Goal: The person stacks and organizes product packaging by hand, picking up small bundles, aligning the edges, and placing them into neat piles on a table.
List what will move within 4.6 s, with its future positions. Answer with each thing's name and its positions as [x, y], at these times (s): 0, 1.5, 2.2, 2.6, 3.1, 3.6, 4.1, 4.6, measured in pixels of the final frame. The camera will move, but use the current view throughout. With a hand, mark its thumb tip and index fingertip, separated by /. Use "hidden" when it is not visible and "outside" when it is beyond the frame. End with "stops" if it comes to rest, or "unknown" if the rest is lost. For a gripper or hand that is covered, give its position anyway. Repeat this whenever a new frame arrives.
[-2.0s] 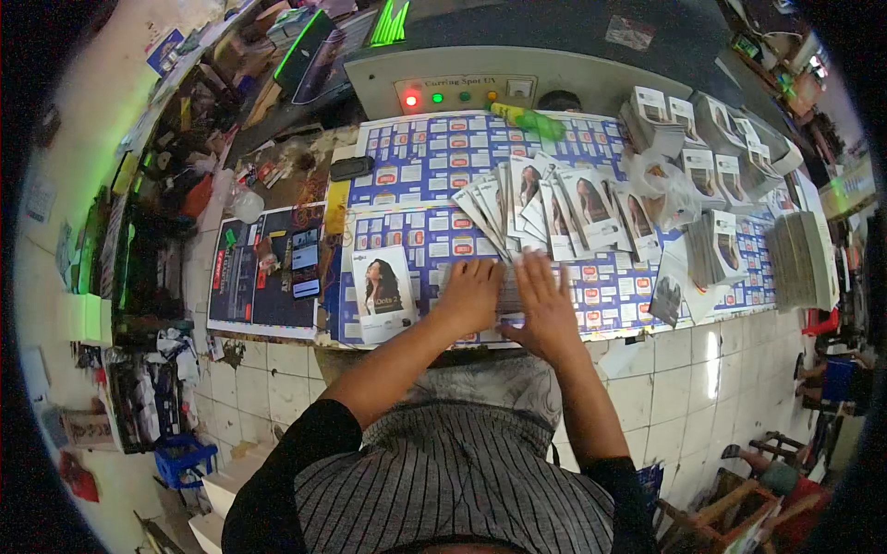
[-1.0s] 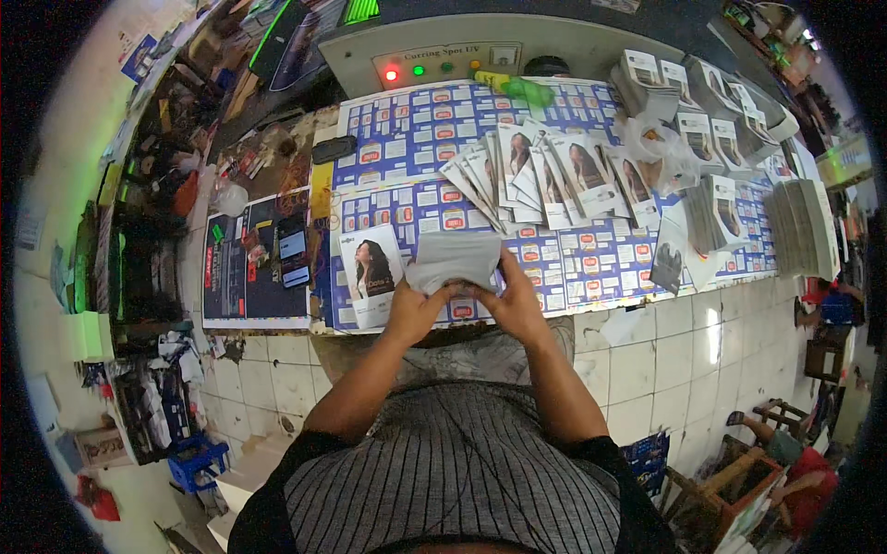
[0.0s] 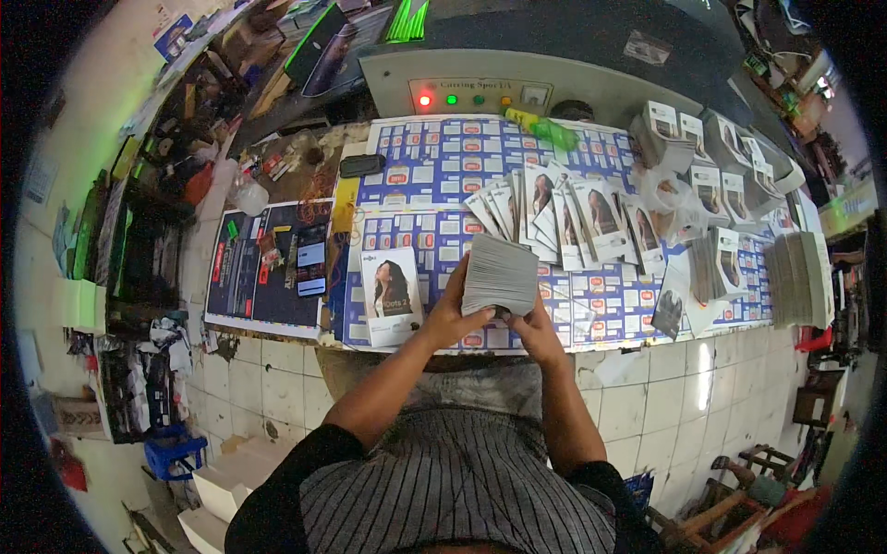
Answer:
squared stack of printed packaging cards: [500, 277] [506, 284] [332, 318] [246, 299] [248, 291] [224, 291] stops
left hand: [492, 310]/[470, 248] [497, 312]/[466, 259] [312, 313]/[298, 284] [234, 281]/[238, 278] [237, 280]/[240, 273] [159, 281]/[158, 275] [472, 212]/[466, 217] [536, 194]/[494, 197]
right hand: [502, 314]/[525, 266] [509, 311]/[535, 263] [345, 335]/[359, 257] [491, 264]/[501, 241] [523, 295]/[531, 283] [503, 296]/[507, 286] [629, 245]/[650, 239] [622, 214]/[646, 225]

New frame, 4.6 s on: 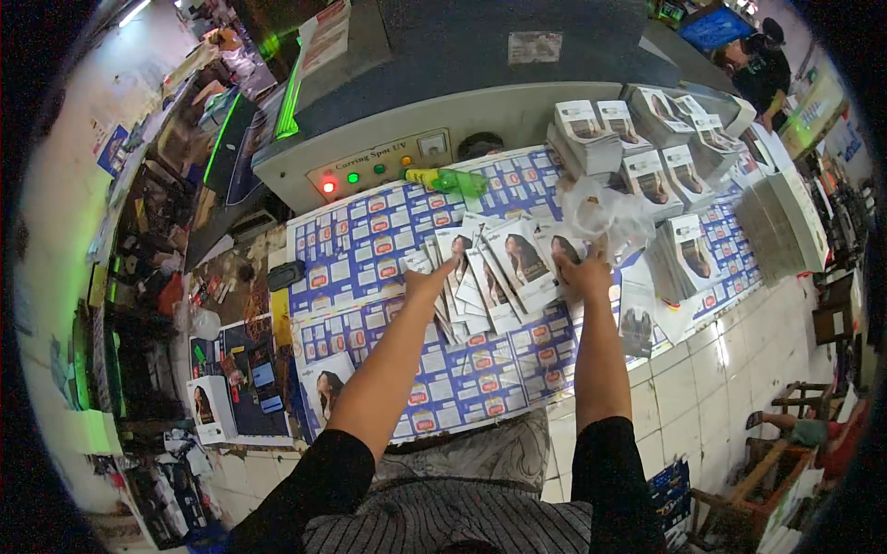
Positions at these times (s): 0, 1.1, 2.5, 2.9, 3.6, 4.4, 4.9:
loose bundle of printed packaging cards: [496, 271] [441, 264] [438, 299] [446, 282] [437, 300] [426, 290] [430, 288]
left hand: [453, 259]/[419, 270] [413, 289]/[399, 255] [432, 328]/[399, 264] [444, 323]/[407, 258] [438, 335]/[400, 268] [441, 331]/[409, 267] [424, 315]/[411, 272]
right hand: [553, 246]/[588, 244] [462, 286]/[464, 259] [459, 323]/[451, 293] [446, 322]/[467, 268] [440, 321]/[458, 261] [421, 353]/[393, 272] [449, 304]/[443, 273]

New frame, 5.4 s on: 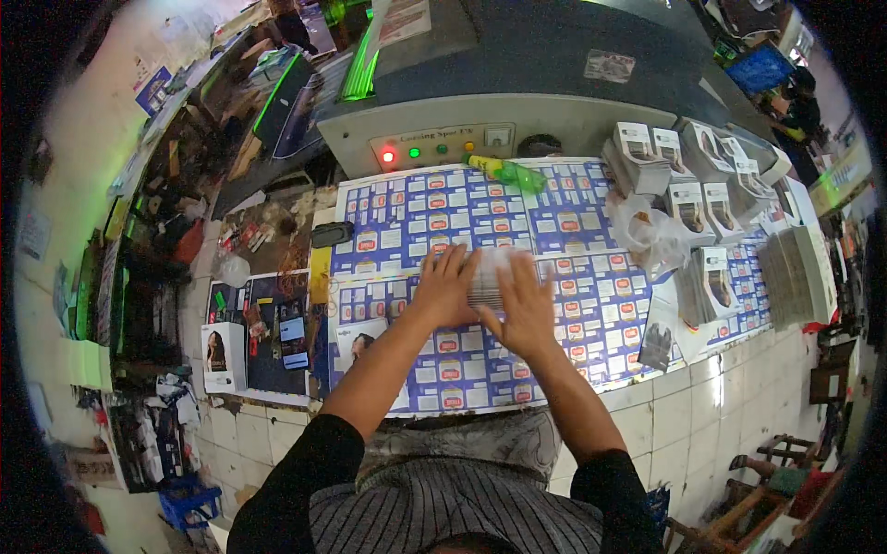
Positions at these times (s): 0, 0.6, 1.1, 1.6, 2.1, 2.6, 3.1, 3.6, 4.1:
loose bundle of printed packaging cards: [489, 280] [486, 278] [480, 282] [467, 308] [465, 300] [466, 295] [471, 292] stops
left hand: [478, 313]/[472, 247] [472, 298]/[469, 250] [468, 315]/[448, 261] [467, 358]/[433, 284] [470, 353]/[431, 273] [475, 341]/[430, 265] [476, 345]/[437, 268] stops
right hand: [486, 303]/[506, 262] [524, 292]/[541, 260] [482, 313]/[496, 263] [472, 346]/[501, 280] [479, 359]/[485, 319] [472, 356]/[472, 331] [478, 344]/[488, 339] [524, 337]/[532, 326] [521, 359]/[518, 355]

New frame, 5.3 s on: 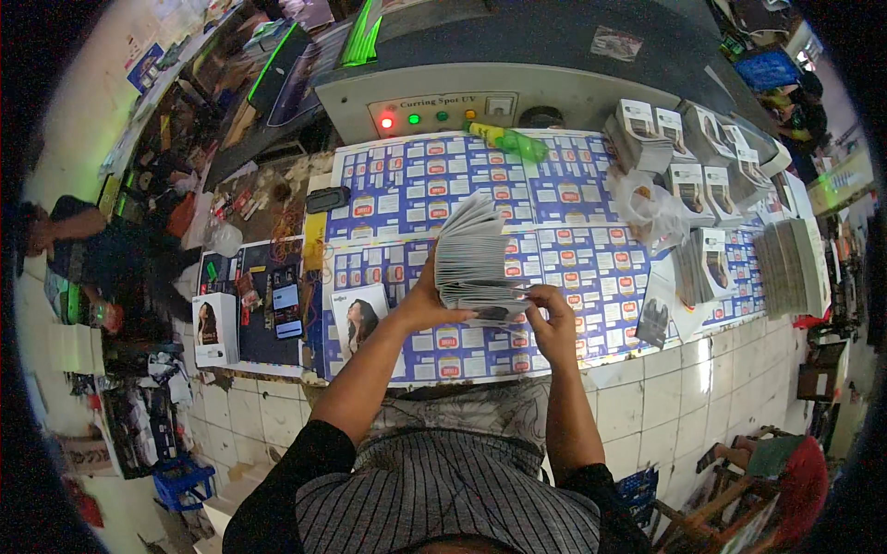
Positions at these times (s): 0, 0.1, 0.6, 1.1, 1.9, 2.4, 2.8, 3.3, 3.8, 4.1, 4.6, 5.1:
small bunch of printed packaging cards: hidden hidden hidden [536, 280] [554, 261] [575, 251] [572, 266] [577, 272] [627, 285] [627, 299] [553, 269] [601, 273]
left hand: [470, 316]/[442, 239] [469, 316]/[441, 239] [469, 317]/[441, 242] [471, 312]/[441, 242] [469, 311]/[440, 241] [471, 309]/[444, 240] [472, 309]/[445, 237] [468, 308]/[443, 242] [472, 308]/[443, 239] [474, 290]/[449, 238] [473, 291]/[446, 242] [467, 274]/[441, 240]
right hand: [530, 299]/[529, 289] [528, 299]/[525, 288] [525, 299]/[522, 292] [553, 282]/[546, 280] [565, 267]/[569, 249] [590, 260]/[595, 237] [598, 263]/[599, 255] [600, 252]/[596, 254] [651, 265]/[652, 259] [653, 279]/[657, 277] [547, 274]/[598, 263] [580, 300]/[600, 266]

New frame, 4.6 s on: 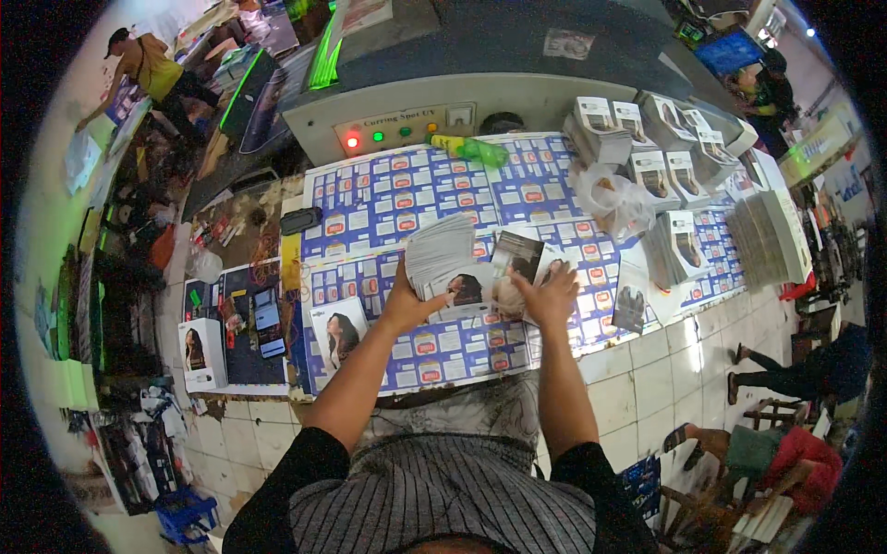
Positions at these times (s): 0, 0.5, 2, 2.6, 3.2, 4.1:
loose bundle of printed packaging cards: [445, 263] [434, 260] [434, 266] [431, 275] [431, 307] [439, 335]
small bunch of printed packaging cards: [524, 269] [569, 266] hidden hidden hidden hidden
left hand: [446, 296]/[416, 251] [439, 279]/[411, 249] [427, 268]/[412, 245] [434, 297]/[398, 237] [433, 338]/[397, 278] [441, 364]/[407, 305]
right hand: [519, 273]/[568, 259] [552, 294]/[568, 259] [448, 271]/[467, 232] [442, 289]/[461, 238] [444, 334]/[453, 278] [442, 359]/[465, 294]

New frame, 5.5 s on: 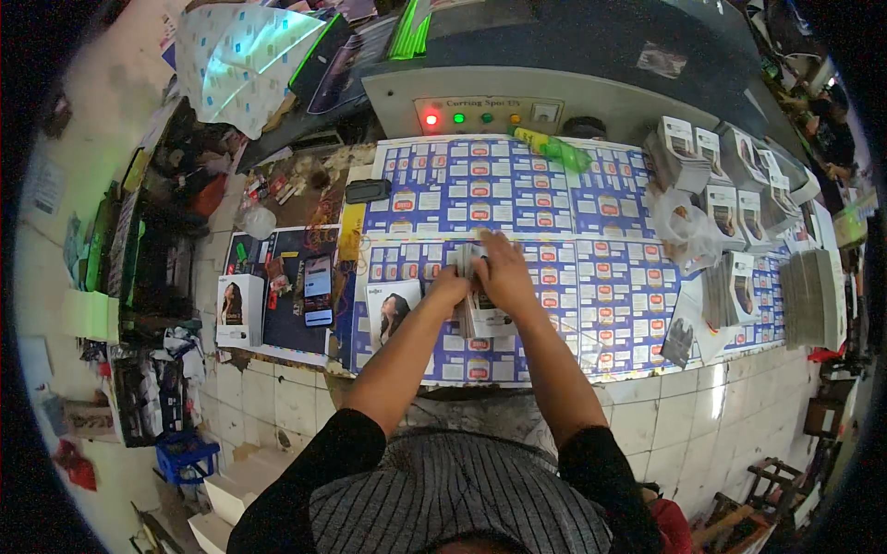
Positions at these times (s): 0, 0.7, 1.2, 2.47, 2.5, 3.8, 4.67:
loose bundle of printed packaging cards: [484, 294] [484, 296] [493, 296] [408, 317] [413, 317] [421, 310] [434, 309]
short stack of printed packaging cards: [392, 313] [392, 313] [392, 313] hidden hidden [398, 311] [419, 283]
left hand: [480, 279]/[473, 268] [480, 289]/[470, 276] [483, 282]/[478, 266] [396, 323]/[370, 318] [397, 323]/[378, 317] [410, 313]/[399, 286] [435, 352]/[387, 283]
right hand: [482, 257]/[495, 232] [484, 253]/[492, 232] [502, 268]/[512, 277] [411, 303]/[437, 289] [409, 307]/[432, 293] [429, 318]/[431, 285] [442, 341]/[446, 303]

